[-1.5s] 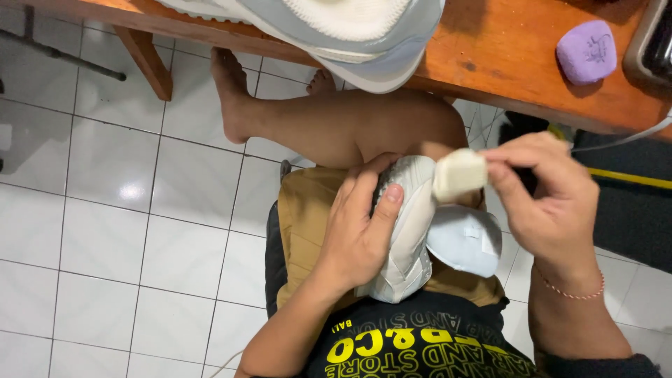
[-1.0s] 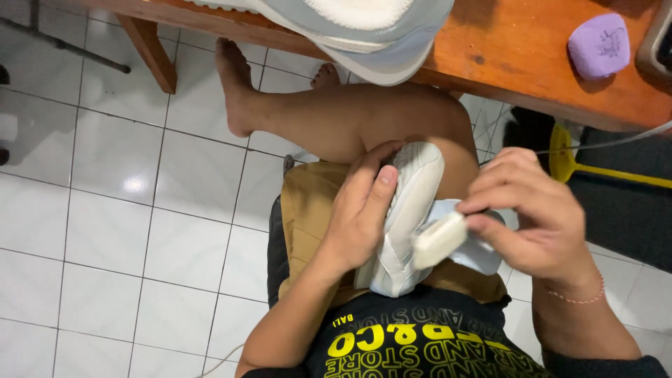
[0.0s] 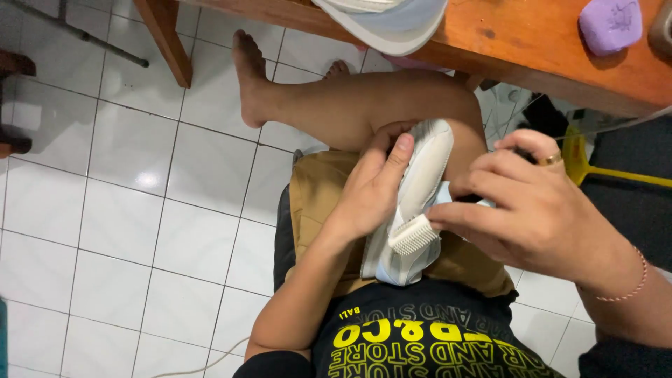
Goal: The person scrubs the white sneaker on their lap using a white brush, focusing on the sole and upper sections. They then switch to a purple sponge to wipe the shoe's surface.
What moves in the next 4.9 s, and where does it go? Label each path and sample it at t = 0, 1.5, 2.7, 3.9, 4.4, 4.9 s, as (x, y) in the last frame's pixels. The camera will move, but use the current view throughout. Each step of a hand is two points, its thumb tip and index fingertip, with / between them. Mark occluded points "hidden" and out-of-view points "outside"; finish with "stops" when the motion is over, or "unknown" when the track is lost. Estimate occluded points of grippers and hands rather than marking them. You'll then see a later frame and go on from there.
white and light blue sneaker with loose tongue: (412, 205) (414, 206) (413, 206) (419, 220) (407, 243) (406, 234)
white brush with black handle: (416, 233) (425, 240) (434, 213) (528, 147) (510, 151) (485, 162)
left hand: (404, 138)/(412, 124) (416, 140)/(417, 130) (420, 137)/(421, 129) (423, 196)/(421, 143) (371, 189)/(425, 153) (388, 180)/(434, 152)
right hand: (440, 214)/(430, 211) (478, 206)/(444, 221) (459, 210)/(462, 187) (563, 140)/(562, 135) (534, 166)/(488, 161) (513, 163)/(508, 147)

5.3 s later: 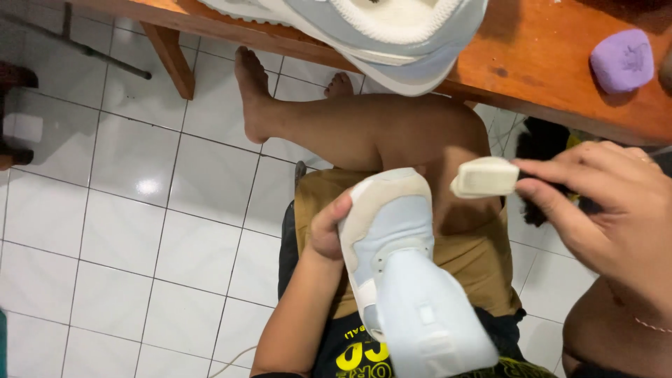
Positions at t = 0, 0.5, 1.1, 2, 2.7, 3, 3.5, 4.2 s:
white and light blue sneaker with loose tongue: (397, 262) (388, 274) (397, 260) (400, 260) (394, 254) (397, 256) (395, 253) (395, 260)
white brush with black handle: (489, 177) (499, 193) (518, 187) (500, 202) (482, 203) (469, 224) (462, 239) (517, 210)
left hand: (345, 198)/(383, 187) (357, 191)/(397, 204) (389, 212)/(411, 186) (421, 177)/(448, 202) (416, 171)/(449, 185) (415, 169)/(442, 173) (418, 169)/(453, 182) (422, 181)/(445, 205)
right hand: (520, 183)/(514, 160) (520, 191)/(509, 183) (536, 195)/(523, 177) (530, 188)/(535, 174) (509, 188)/(503, 177) (495, 208)/(490, 192) (485, 218)/(479, 203) (558, 206)/(539, 167)

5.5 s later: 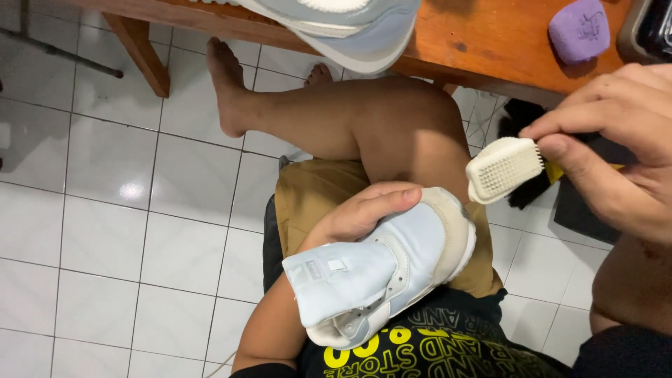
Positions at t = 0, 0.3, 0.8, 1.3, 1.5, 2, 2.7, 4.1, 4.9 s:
white and light blue sneaker with loose tongue: (391, 267) (385, 269) (356, 259) (367, 311) (363, 316) (362, 321) (374, 335) (374, 289) (372, 281)
white brush with black handle: (507, 169) (503, 192) (499, 230) (438, 268) (428, 276) (409, 267) (446, 277) (436, 311) outside
left hand: (416, 194)/(435, 207) (405, 191)/(428, 205) (327, 157)/(354, 188) (341, 205)/(372, 246) (330, 214)/(340, 255) (308, 221)/(322, 262) (308, 225)/(382, 239) (328, 194)/(386, 231) (323, 188)/(377, 218)
right hand: (541, 138)/(531, 130) (536, 183)/(516, 166) (526, 227)/(511, 213) (469, 299)/(455, 257) (459, 314)/(444, 265) (437, 313)/(433, 269) (478, 313)/(475, 285) (463, 332)/(462, 315) outside/(446, 377)

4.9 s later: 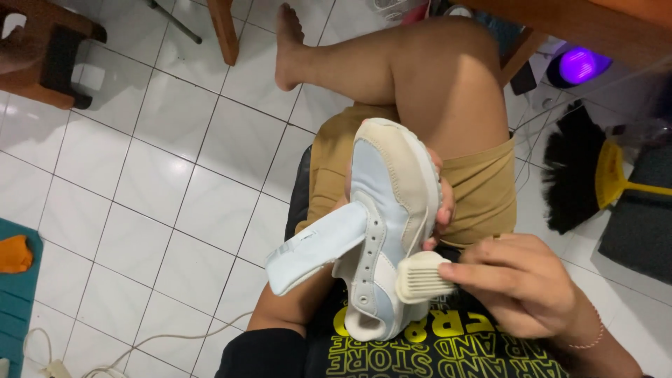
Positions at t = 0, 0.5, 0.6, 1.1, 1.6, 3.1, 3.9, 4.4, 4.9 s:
white and light blue sneaker with loose tongue: (386, 229) (390, 225) (391, 225) (396, 231) (399, 235) (427, 250) (439, 256) stops
white brush with black handle: (426, 277) (479, 191) (478, 193) (460, 206) (488, 175) (515, 166) (525, 142) (540, 151) (530, 156)
left hand: (356, 134)/(402, 164) (358, 138)/(402, 165) (359, 138)/(402, 165) (358, 140)/(399, 165) (357, 141)/(395, 163) (406, 135)/(466, 182) (428, 142)/(485, 185) (421, 141)/(480, 183) (427, 141)/(487, 180)
right hand: (464, 281)/(443, 265) (511, 214)/(487, 177) (509, 214)/(482, 175) (479, 236)/(480, 191) (505, 209)/(520, 163) (543, 194)/(542, 152) (570, 164)/(546, 112) (590, 173)/(555, 121) (582, 175)/(541, 125)

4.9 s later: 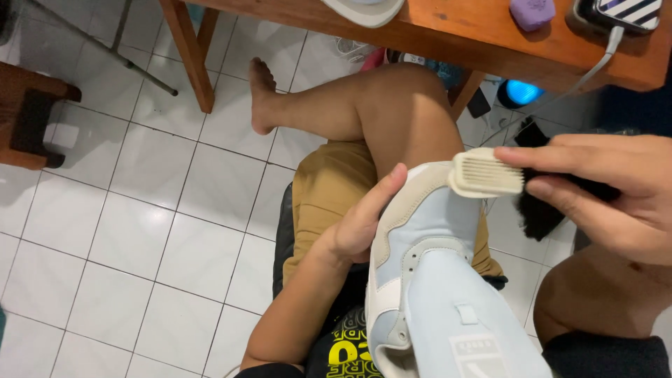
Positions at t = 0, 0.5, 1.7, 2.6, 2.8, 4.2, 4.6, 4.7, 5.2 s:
white and light blue sneaker with loose tongue: (428, 269) (430, 269) (380, 184) (371, 173) (366, 186) (317, 187) (313, 203) (303, 183) (259, 266)
white brush with black handle: (489, 173) (475, 162) (473, 110) (430, 119) (419, 150) hidden hidden hidden (393, 78)
left hand: (401, 168)/(459, 197) (405, 168)/(460, 191) (363, 133)/(379, 140) (357, 133)/(379, 120) (348, 143)/(374, 126) (310, 98)/(362, 100) (297, 107)/(356, 109) (289, 91)/(356, 98) (203, 173)/(292, 158)
right hand: (534, 184)/(493, 147) (518, 172)/(482, 138) (492, 120)/(467, 138) (449, 116)/(445, 113) (443, 129)/(438, 130) unknown

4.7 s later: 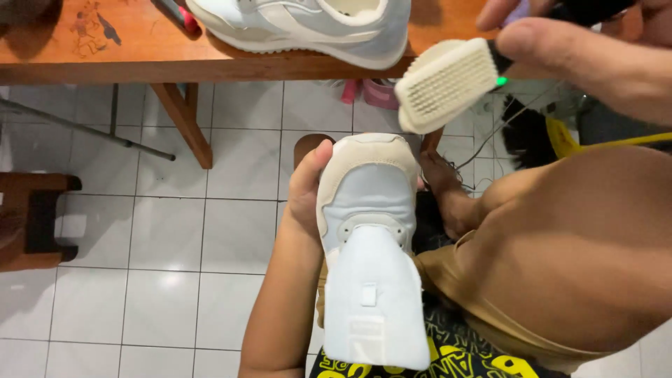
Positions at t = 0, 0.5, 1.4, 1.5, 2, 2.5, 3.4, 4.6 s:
white and light blue sneaker with loose tongue: (370, 235) (375, 330) (471, 324) (477, 326) (498, 344) (426, 350) (421, 331) (442, 333)
white brush with black handle: hidden (451, 134) (513, 303) (499, 313) (553, 180) (557, 322) (544, 352) (550, 306)
left hand: (336, 155)/(400, 147) (315, 262)/(366, 220) (472, 258)/(464, 192) (479, 269)/(468, 195) (481, 305)/(476, 218) (373, 259)/(443, 251) (396, 235)/(473, 239) (430, 239)/(488, 225)

